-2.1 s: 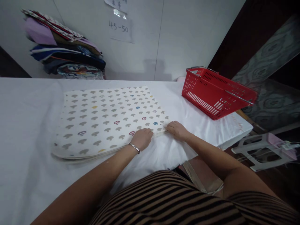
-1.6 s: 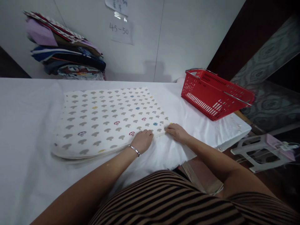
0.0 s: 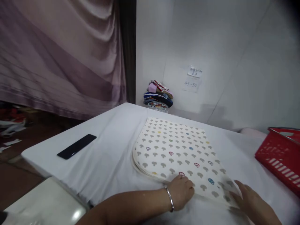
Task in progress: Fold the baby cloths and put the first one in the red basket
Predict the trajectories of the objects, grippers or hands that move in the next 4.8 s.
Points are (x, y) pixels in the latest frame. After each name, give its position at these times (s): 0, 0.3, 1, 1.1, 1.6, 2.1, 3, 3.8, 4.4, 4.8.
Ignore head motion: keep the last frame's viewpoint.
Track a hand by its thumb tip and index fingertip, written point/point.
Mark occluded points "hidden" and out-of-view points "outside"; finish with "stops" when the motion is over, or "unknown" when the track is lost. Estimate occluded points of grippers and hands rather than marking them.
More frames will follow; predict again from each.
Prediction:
white mushroom-print baby cloth: (178, 151) (179, 150) (175, 145) (175, 145) (173, 144) (172, 144) (171, 144) (173, 144) stops
left hand: (188, 198)/(192, 195) (175, 189)/(174, 189) (132, 163)/(134, 160) (130, 164)/(131, 162) (134, 164)/(134, 167) (136, 162)/(136, 165) (134, 162)/(134, 166) (134, 160)/(135, 162) (133, 152)/(134, 156) (135, 148)/(134, 157)

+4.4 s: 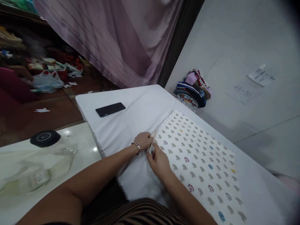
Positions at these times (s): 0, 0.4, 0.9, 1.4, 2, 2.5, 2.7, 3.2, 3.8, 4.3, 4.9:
white mushroom-print baby cloth: (198, 155) (198, 154) (195, 148) (191, 145) (191, 144) (191, 144) (190, 143) (190, 144) (190, 145) (191, 150) (199, 154)
left hand: (151, 138)/(150, 142) (155, 136)/(150, 143) (155, 137)/(149, 142) (154, 137)/(147, 143) (153, 139)/(147, 143) (153, 138)/(147, 143) (154, 138)/(148, 142) (155, 138)/(148, 144) (154, 138)/(146, 144) (156, 138)/(149, 143) (155, 144)/(146, 149)
right hand: (150, 154)/(152, 144) (149, 151)/(148, 148) (172, 134)/(173, 129) (179, 124)/(182, 121) (178, 117)/(180, 116) (178, 119)/(180, 117) (191, 129)/(193, 126) (201, 135)/(203, 132) (213, 142)/(216, 141) (216, 147)/(217, 146) (155, 153)/(153, 149)

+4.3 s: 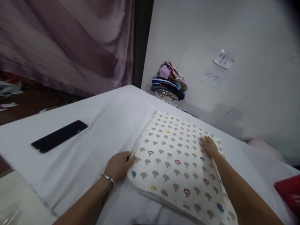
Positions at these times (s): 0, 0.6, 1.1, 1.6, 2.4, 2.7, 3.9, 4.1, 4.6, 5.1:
white mushroom-print baby cloth: (180, 152) (188, 162) stops
left hand: (136, 156)/(128, 164) (135, 166)/(125, 177) (130, 172)/(130, 180) (130, 174)/(129, 177) (130, 175)/(129, 178) (129, 174)/(130, 179) (131, 176)/(130, 181) (132, 176)/(131, 181) (131, 175)/(130, 183) (130, 176)/(132, 180)
right hand: (203, 138)/(203, 137) (136, 180)/(133, 174) (133, 180)/(132, 174) (135, 176)/(133, 173) (137, 176)/(136, 174) (133, 184)/(134, 178) (139, 176)/(137, 171) (137, 178)/(135, 174) (136, 177)/(133, 174) (138, 175)/(134, 171)

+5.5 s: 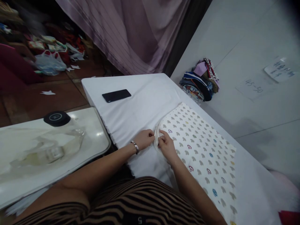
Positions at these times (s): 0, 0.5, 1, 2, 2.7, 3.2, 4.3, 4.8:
right hand: (159, 139)/(158, 131) (159, 139)/(159, 131) (158, 139)/(156, 137) (157, 138)/(157, 136) (158, 138)/(157, 136) (157, 139)/(156, 136) (160, 145)/(155, 135) (159, 146)/(156, 135)

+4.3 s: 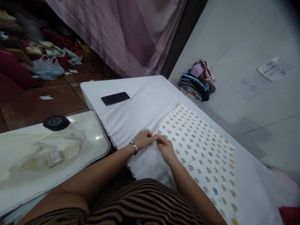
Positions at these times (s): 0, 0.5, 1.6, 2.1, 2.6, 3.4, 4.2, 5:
white mushroom-print baby cloth: (201, 144) (202, 144) (202, 153) (202, 151) stops
left hand: (157, 137)/(152, 138) (153, 139)/(152, 139) (152, 138)/(151, 131) stops
right hand: (159, 146)/(154, 136) (159, 147)/(156, 136) (171, 162)/(166, 159) (159, 150)/(156, 149) (159, 149)/(155, 148) (158, 151)/(156, 150) (189, 185)/(185, 176) (172, 164)/(169, 160)

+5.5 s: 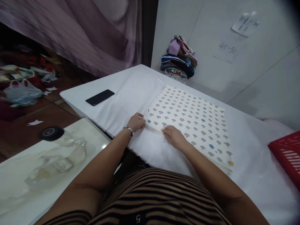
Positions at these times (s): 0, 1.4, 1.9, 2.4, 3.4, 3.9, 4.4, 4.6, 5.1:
white mushroom-print baby cloth: (190, 117) (190, 117) (189, 117) (189, 117) (187, 115) (182, 113) (180, 112) stops
left hand: (145, 122)/(144, 117) (145, 122)/(144, 117) (144, 122)/(143, 117) (144, 121)/(143, 116) (142, 120)/(142, 116) (145, 124)/(147, 118) (145, 125)/(149, 120) stops
right hand: (164, 133)/(161, 133) (166, 135)/(164, 135) (165, 136)/(163, 136) (176, 140)/(169, 136) (164, 140)/(160, 129) (160, 98)/(158, 99) (157, 99)/(154, 100) stops

